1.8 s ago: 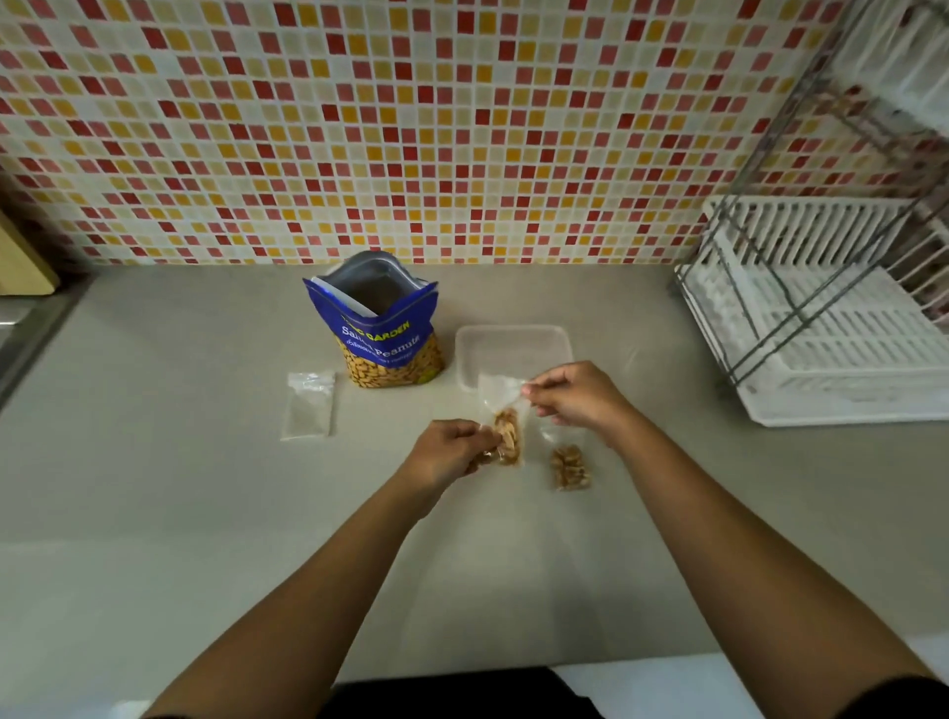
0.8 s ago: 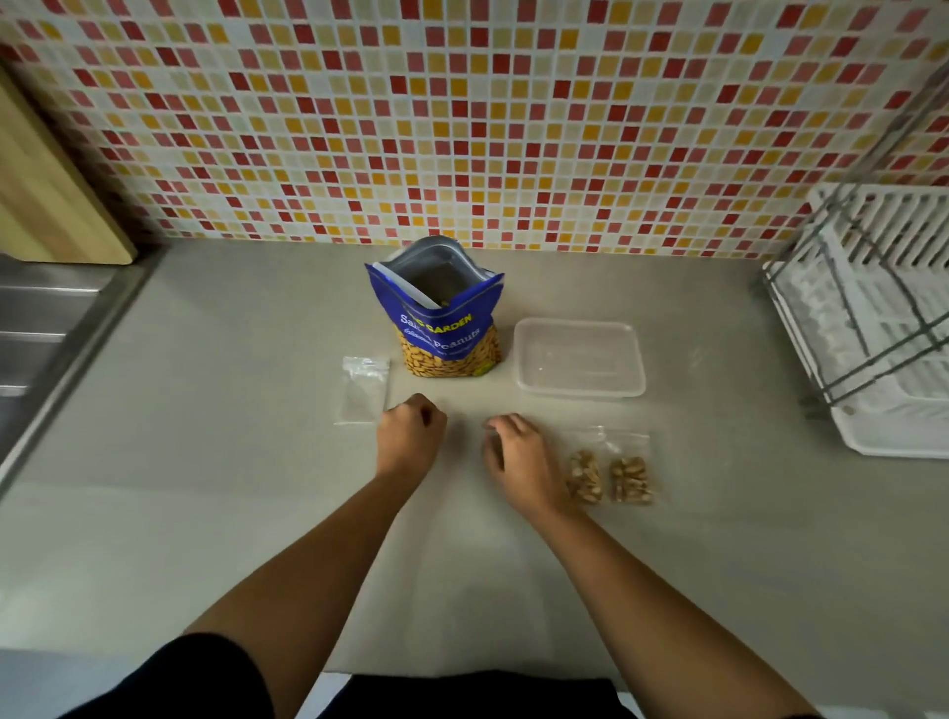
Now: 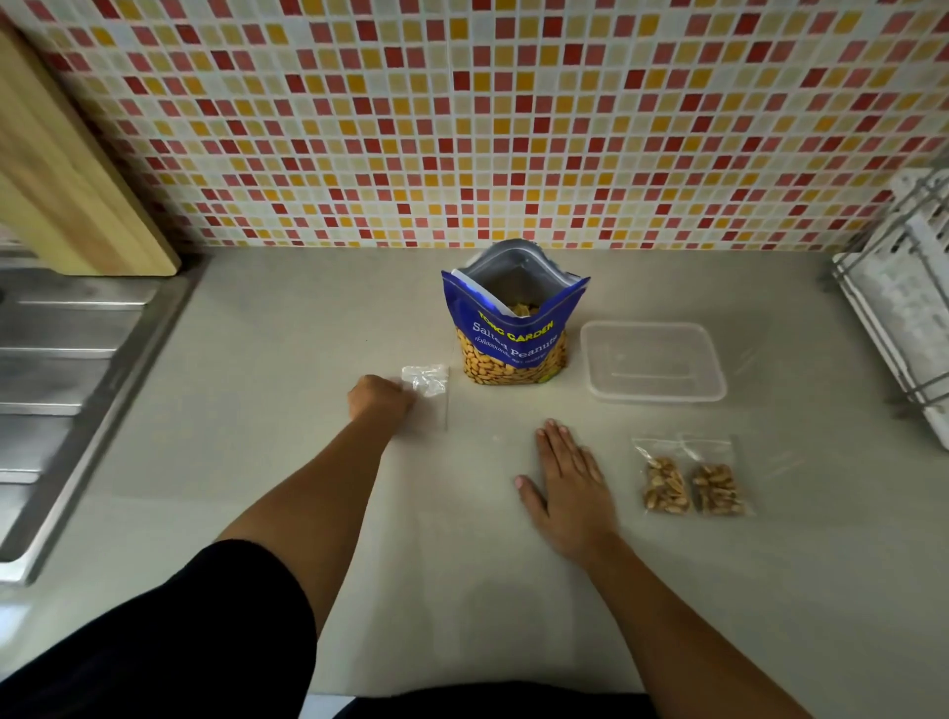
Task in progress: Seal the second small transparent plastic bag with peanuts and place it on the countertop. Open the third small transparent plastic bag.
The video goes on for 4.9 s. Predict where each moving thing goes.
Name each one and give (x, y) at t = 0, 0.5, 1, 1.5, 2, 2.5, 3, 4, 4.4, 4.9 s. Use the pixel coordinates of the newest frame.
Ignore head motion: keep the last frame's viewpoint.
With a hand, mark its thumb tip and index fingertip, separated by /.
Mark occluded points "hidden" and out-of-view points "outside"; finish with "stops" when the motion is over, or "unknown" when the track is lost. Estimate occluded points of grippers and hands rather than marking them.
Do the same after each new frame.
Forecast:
small clear zip bag (third): hidden hidden hidden hidden (419, 401) (455, 406) (524, 391) (537, 345) (540, 323) (558, 318)
stack of empty clear zip bags: (424, 396) (424, 396) (424, 396) (420, 401) (421, 408) (444, 411) (449, 393) (428, 409) stops
left hand: (408, 389)/(402, 392) (413, 389)/(393, 401) (416, 399)/(390, 405) (402, 399)/(395, 409) (392, 400)/(391, 407) (430, 394)/(430, 392) (445, 370)/(460, 368) (500, 334)/(510, 319) (485, 310)/(498, 290) (510, 301)/(509, 264)
right hand: (522, 478)/(543, 437) (522, 478)/(542, 428) (521, 478)/(542, 426) (521, 477)/(543, 429) (522, 477)/(543, 428) (504, 435)/(526, 420) (535, 393)/(539, 382) (580, 334)/(576, 331) (597, 314)/(589, 310) (518, 356)/(561, 244)

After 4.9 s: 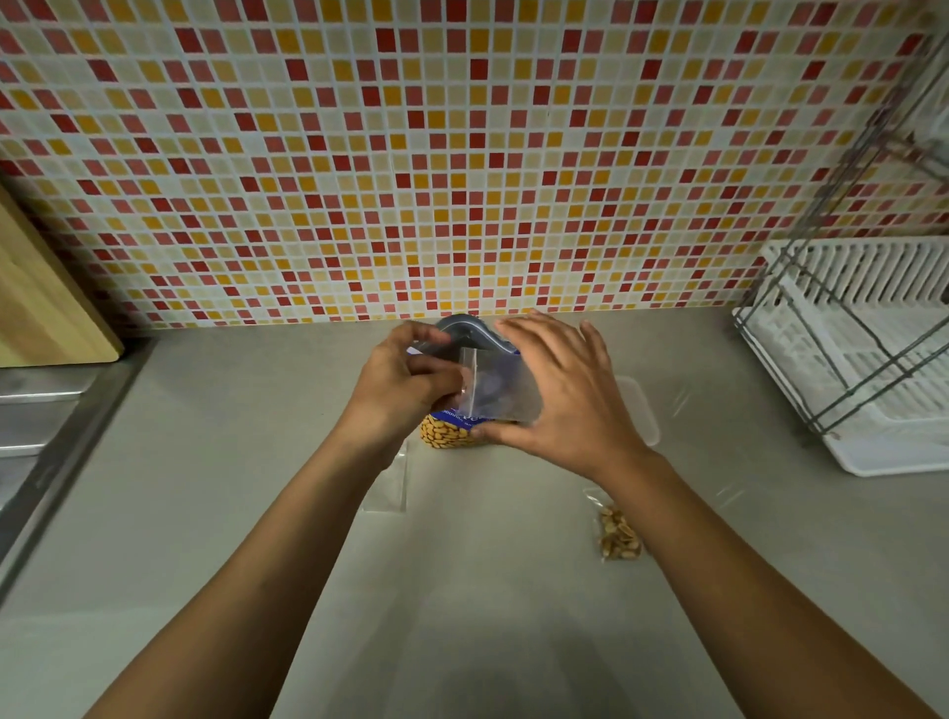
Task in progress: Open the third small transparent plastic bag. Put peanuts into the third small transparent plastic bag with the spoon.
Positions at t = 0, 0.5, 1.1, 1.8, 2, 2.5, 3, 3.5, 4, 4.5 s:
small clear zip bag (third): (500, 385) (507, 382) (527, 366) (523, 365) (523, 368) (520, 365) (523, 366) (527, 366) (516, 362) (494, 353)
white plastic spoon: hidden hidden (454, 373) (471, 366) (459, 356) (457, 359) (455, 362) (450, 349) (411, 340) (426, 306)
left hand: (456, 373)/(453, 340) (474, 366)/(451, 330) (444, 345)/(440, 340) (472, 344)/(469, 346) (447, 312)/(438, 312) (441, 335)/(433, 349) (429, 323)/(433, 338) (405, 311)/(405, 316) (353, 307)/(358, 312) (381, 251)/(386, 259)
right hand: (467, 423)/(496, 322) (474, 404)/(490, 348) (495, 378)/(510, 341) (495, 375)/(507, 345) (498, 377)/(510, 346) (494, 380)/(509, 347) (497, 380)/(510, 350) (499, 380)/(514, 346) (486, 378)/(510, 333) (454, 362)/(485, 329)

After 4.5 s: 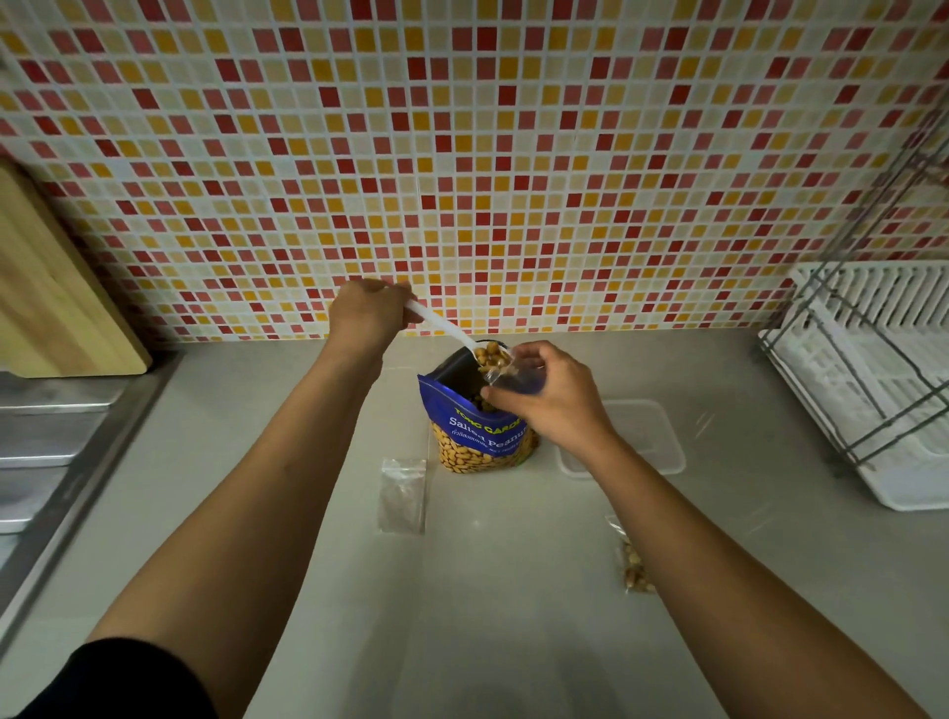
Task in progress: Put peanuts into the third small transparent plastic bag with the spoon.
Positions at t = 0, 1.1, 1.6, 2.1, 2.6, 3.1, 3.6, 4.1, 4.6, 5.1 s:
small clear zip bag (third): (519, 378) (550, 390) (552, 390) (557, 388) (570, 386) (532, 379) (519, 372) (543, 387) (565, 384) (599, 467)
white plastic spoon: (451, 329) (478, 383) (479, 385) (479, 379) (463, 372) (434, 342) (475, 322) (448, 355) (445, 380) (445, 380)
left hand: (409, 276)/(413, 283) (462, 346)/(461, 371) (455, 347)/(459, 362) (444, 340)/(446, 350) (410, 340)/(420, 350) (384, 304)/(382, 306) (455, 261)/(459, 280) (423, 291)/(428, 302) (499, 394)/(493, 364) (592, 484)/(599, 491)
right hand: (479, 387)/(510, 353) (522, 379)/(538, 362) (524, 383)/(538, 361) (534, 382)/(543, 356) (537, 380)/(556, 349) (503, 398)/(527, 355) (481, 382)/(508, 349) (514, 358)/(551, 351) (539, 337)/(573, 344) (601, 427)/(600, 428)

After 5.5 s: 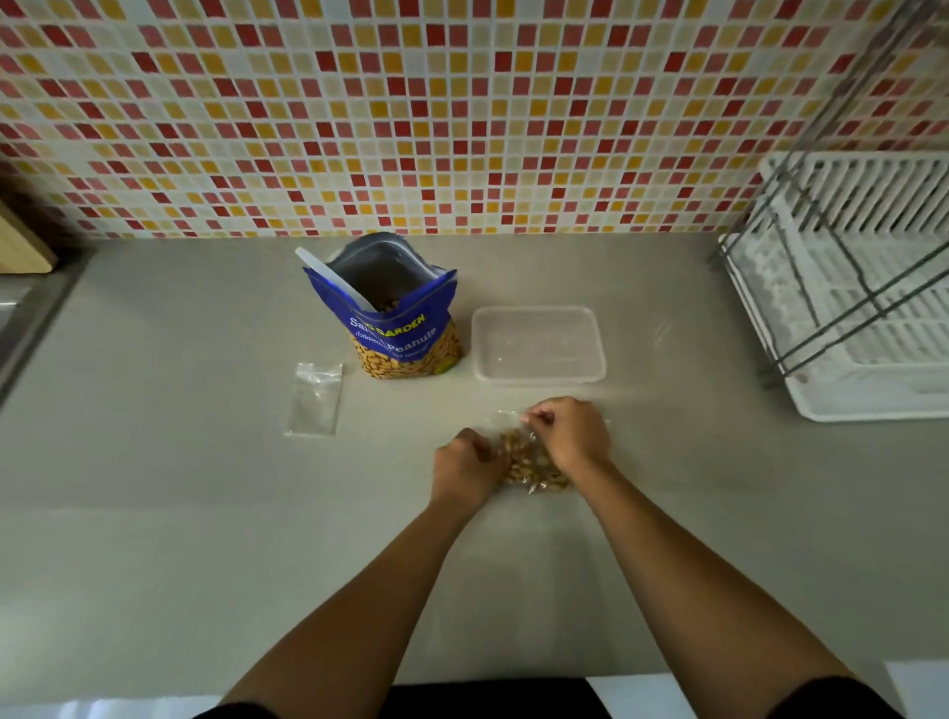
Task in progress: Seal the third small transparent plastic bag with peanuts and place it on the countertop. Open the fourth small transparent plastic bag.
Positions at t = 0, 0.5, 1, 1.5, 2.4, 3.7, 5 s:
small clear zip bag (fourth): hidden hidden (318, 397) (310, 400) (384, 430) (356, 328) (379, 276)
stack of empty clear zip bags: (314, 399) (314, 399) (314, 399) (303, 403) (299, 415) (311, 418) (311, 418)
left hand: (500, 455)/(489, 450) (390, 415)/(394, 416) (290, 410)/(284, 420) (279, 411)/(278, 414) (279, 412)/(289, 420) (299, 309)/(306, 298) (315, 256)/(319, 262)
right hand: (522, 416)/(526, 418) (473, 395)/(477, 398) (389, 472)/(416, 435) (386, 469)/(414, 419) (369, 419)/(385, 411) (355, 334)/(384, 268) (364, 314)/(405, 212)

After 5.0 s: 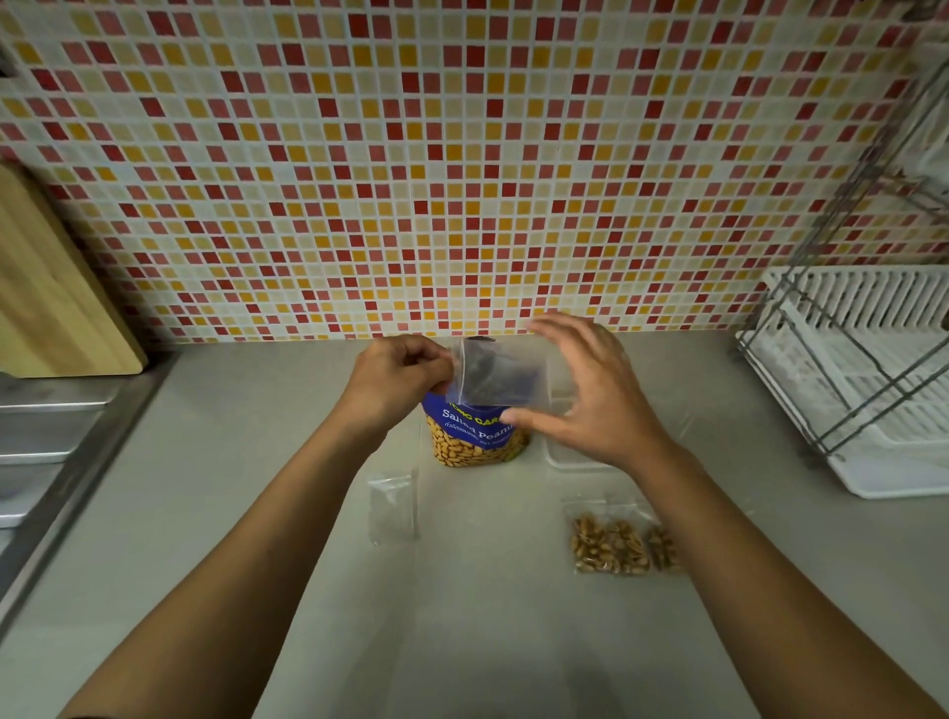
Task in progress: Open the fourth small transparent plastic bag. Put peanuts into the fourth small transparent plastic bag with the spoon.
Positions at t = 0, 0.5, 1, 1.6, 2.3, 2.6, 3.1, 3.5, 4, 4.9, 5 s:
small clear zip bag (fourth): (500, 374) (509, 385) (540, 359) (533, 379) (533, 377) (538, 377) (556, 365) (540, 362) (509, 360) (537, 376) (538, 376)
white plastic spoon: (435, 371) (435, 371) (435, 371) (461, 365) (470, 386) (468, 377) (462, 363) (434, 360) (432, 307) (477, 381) (479, 376)
left hand: (449, 358)/(455, 364) (474, 368)/(483, 372) (442, 321)/(427, 315) (458, 341)/(448, 341) (455, 364)/(466, 370) (440, 349)/(448, 354) (432, 334)/(439, 346) (390, 331)/(394, 337) (397, 261)/(399, 269) (463, 347)/(460, 367) (460, 343)/(458, 361)
right hand: (502, 405)/(528, 324) (479, 418)/(496, 341) (513, 370)/(535, 325) (513, 384)/(524, 355) (517, 380)/(526, 354) (521, 385)/(527, 355) (528, 369)/(546, 337) (511, 377)/(535, 335) (472, 374)/(500, 332) (508, 371)/(527, 350) (510, 373)/(528, 349)

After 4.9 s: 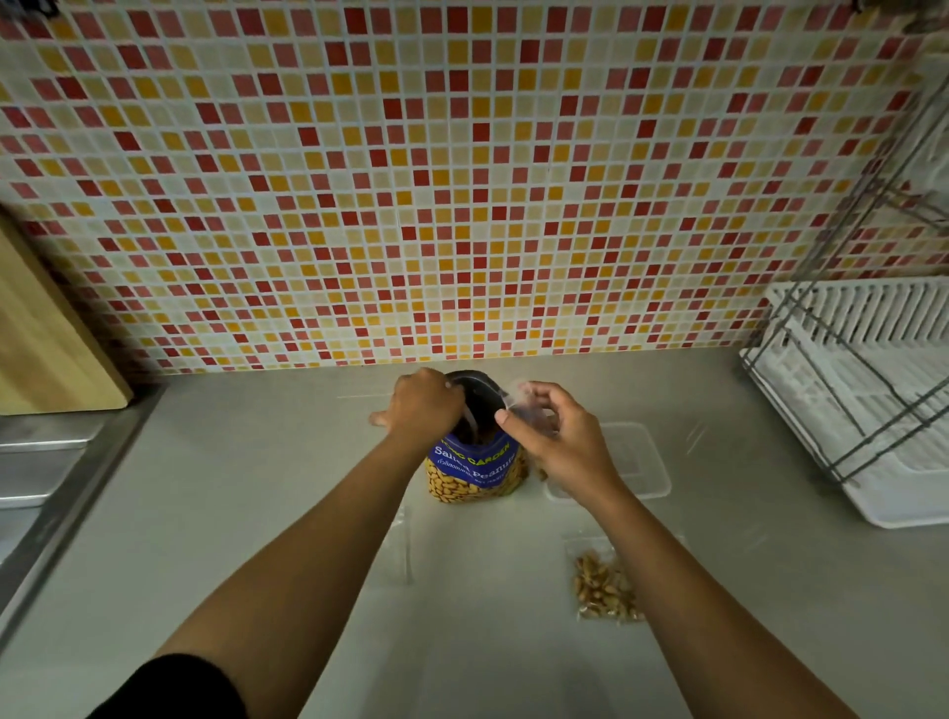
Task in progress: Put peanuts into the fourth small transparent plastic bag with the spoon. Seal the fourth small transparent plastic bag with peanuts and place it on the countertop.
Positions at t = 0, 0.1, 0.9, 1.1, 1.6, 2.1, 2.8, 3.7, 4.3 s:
small clear zip bag (fourth): (531, 414) (532, 413) (540, 398) (518, 407) (497, 400) (517, 420) (540, 447) (550, 583) (550, 583)
white plastic spoon: (469, 417) (471, 412) (435, 399) (416, 383) (432, 348) (436, 383) (423, 412) stops
left hand: (454, 381)/(451, 402) (451, 376)/(448, 397) (391, 368)/(397, 377) (371, 352)/(373, 356) (401, 295)/(411, 306) (415, 328)/(420, 340) (524, 476)/(532, 474) (492, 564)/(491, 565) (365, 530)/(368, 507)
right hand: (500, 411)/(520, 385) (501, 412)/(522, 384) (510, 403)/(534, 369) (487, 424)/(516, 377) (457, 410)/(489, 369) (500, 383)/(531, 392) (551, 414)/(556, 413) (559, 537)/(553, 527) (440, 605)/(464, 551)

